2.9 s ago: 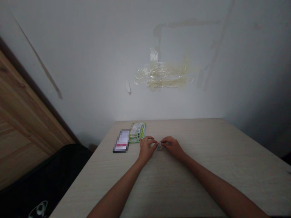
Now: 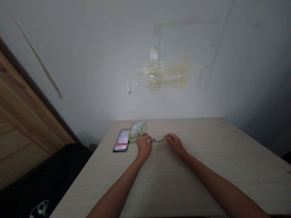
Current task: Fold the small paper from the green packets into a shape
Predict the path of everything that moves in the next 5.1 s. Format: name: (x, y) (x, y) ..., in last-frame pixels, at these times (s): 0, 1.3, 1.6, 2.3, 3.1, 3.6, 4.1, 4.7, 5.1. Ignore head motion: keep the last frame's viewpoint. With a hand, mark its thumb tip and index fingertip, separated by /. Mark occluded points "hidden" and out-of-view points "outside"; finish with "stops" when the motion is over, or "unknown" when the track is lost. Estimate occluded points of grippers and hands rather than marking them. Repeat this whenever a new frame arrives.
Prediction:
left hand: (151, 139)/(152, 139) (156, 145)/(156, 143) (159, 146)/(155, 144) (158, 144)/(154, 144) (158, 144)/(156, 141) (159, 145)/(160, 144) (157, 146)/(158, 142) stops
right hand: (167, 138)/(166, 137) (166, 142)/(164, 141) (163, 144)/(164, 142) (163, 142)/(165, 141) (163, 142)/(165, 141) (164, 141)/(165, 141) (164, 145)/(159, 143) stops

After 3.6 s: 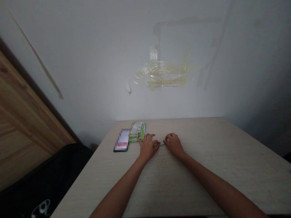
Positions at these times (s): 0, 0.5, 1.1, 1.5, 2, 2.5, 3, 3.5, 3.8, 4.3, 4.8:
right hand: (165, 141)/(166, 140) (165, 145)/(159, 143) (165, 145)/(158, 142) (165, 145)/(159, 142) (165, 144)/(162, 142) (164, 144)/(162, 142) (164, 143)/(163, 143) (164, 144)/(163, 143) (163, 142)/(162, 141) stops

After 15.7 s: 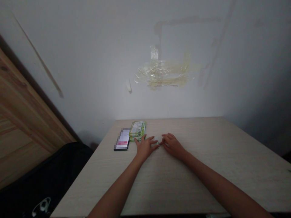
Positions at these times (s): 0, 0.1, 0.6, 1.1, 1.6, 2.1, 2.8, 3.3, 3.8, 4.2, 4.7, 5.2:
right hand: (164, 144)/(162, 143) (164, 143)/(162, 142) (163, 140)/(161, 140) (165, 141)/(161, 141) (163, 139)/(162, 139) (163, 139)/(162, 139) (163, 138)/(162, 138) (165, 141)/(163, 139) (163, 143)/(162, 140) stops

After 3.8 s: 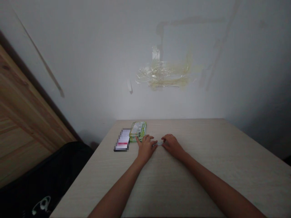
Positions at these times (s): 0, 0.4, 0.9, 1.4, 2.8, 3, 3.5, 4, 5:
left hand: (157, 146)/(158, 143) (157, 145)/(158, 144) (157, 145)/(158, 143) (156, 144)/(157, 144) (160, 141)/(159, 140) stops

